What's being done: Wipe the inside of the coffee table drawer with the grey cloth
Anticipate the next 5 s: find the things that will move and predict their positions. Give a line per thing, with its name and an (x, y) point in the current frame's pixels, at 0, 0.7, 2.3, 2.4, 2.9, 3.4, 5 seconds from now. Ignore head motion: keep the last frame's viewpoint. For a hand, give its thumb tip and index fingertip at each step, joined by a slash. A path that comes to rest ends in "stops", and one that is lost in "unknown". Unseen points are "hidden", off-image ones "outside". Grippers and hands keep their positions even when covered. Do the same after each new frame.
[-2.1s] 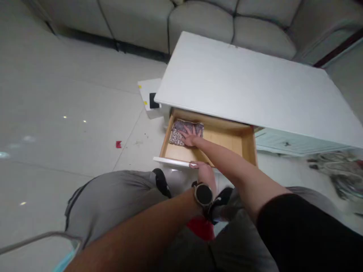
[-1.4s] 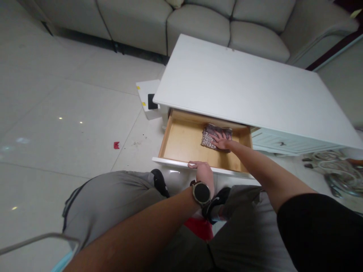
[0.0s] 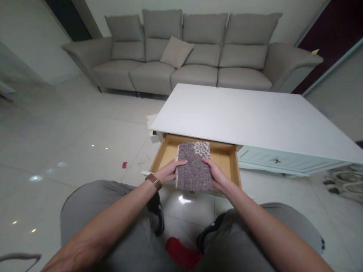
grey patterned cloth: (194, 166) (166, 149) hidden (165, 159) (195, 159) (192, 159) (228, 158)
wooden drawer with white front: (196, 162) (201, 165) (203, 166) (203, 167) (202, 166) (202, 165) (197, 163)
left hand: (189, 163)/(192, 162) (165, 159)/(162, 146) unknown
right hand: (202, 160)/(195, 161) (204, 187)/(199, 186) (202, 187)/(197, 186) (202, 186)/(197, 186) (201, 187)/(196, 186) (201, 186)/(197, 186) (199, 183)/(194, 182)

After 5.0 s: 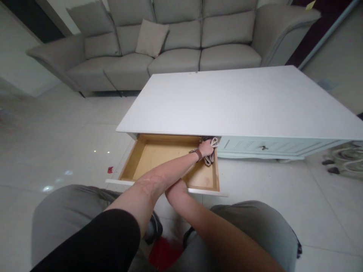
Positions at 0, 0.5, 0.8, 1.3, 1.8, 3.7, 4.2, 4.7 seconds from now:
grey patterned cloth: (209, 151) (210, 164) (210, 158) (187, 154) (179, 155) (210, 184) (179, 168) (151, 155)
left hand: (211, 148)/(213, 144) (209, 171)/(220, 169) (208, 167)/(218, 155) (175, 147)/(180, 144) (181, 169)/(186, 152) (202, 187)/(201, 190) unknown

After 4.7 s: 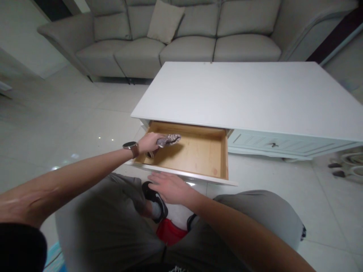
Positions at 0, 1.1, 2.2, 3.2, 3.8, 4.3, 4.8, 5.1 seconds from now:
grey patterned cloth: (164, 142) (165, 141) (207, 145) (166, 143) stops
left hand: (162, 145)/(167, 140) (170, 151)/(165, 135) (213, 159)/(212, 142) (172, 157)/(168, 139) (169, 160)/(169, 140) stops
right hand: (157, 192)/(150, 187) (161, 191)/(160, 190) (166, 182)/(162, 181) (169, 190)/(168, 188) stops

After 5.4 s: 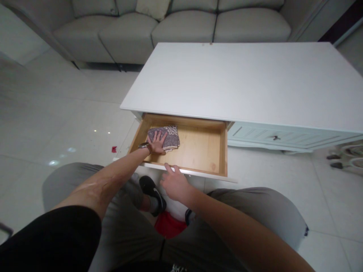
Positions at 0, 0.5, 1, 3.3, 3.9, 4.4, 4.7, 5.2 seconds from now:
grey patterned cloth: (163, 138) (164, 138) (168, 140) (204, 89) (205, 93) stops
wooden drawer with white front: (181, 145) (182, 145) (182, 145) (177, 147) (173, 148) (173, 137) (176, 131) (181, 124)
left hand: (164, 154)/(165, 133) (164, 155)/(165, 133) (168, 156)/(169, 135) (205, 82)/(196, 80) (163, 169)/(166, 168) (169, 152)/(170, 150) (171, 138)/(172, 120) (171, 125)/(173, 105)
right hand: (165, 186)/(164, 185) (164, 186)/(164, 185) (164, 186)/(164, 185) (209, 126)/(210, 125) (199, 129)/(199, 128) (197, 137)/(199, 129) (206, 145)/(205, 123) (199, 137)/(199, 128)

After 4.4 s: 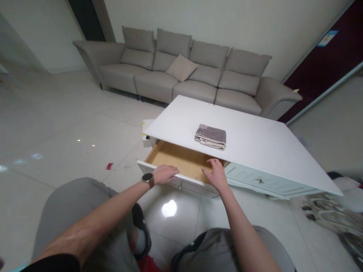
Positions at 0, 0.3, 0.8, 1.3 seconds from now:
wooden drawer with white front: (184, 166) (186, 161) (191, 156) (191, 160)
left hand: (177, 179)/(177, 177) (180, 166)/(185, 152) (181, 155)/(186, 140) (182, 151)/(186, 140)
right hand: (204, 169)/(205, 163) (208, 178)/(209, 159) (204, 169)/(204, 162) (191, 180)/(188, 177)

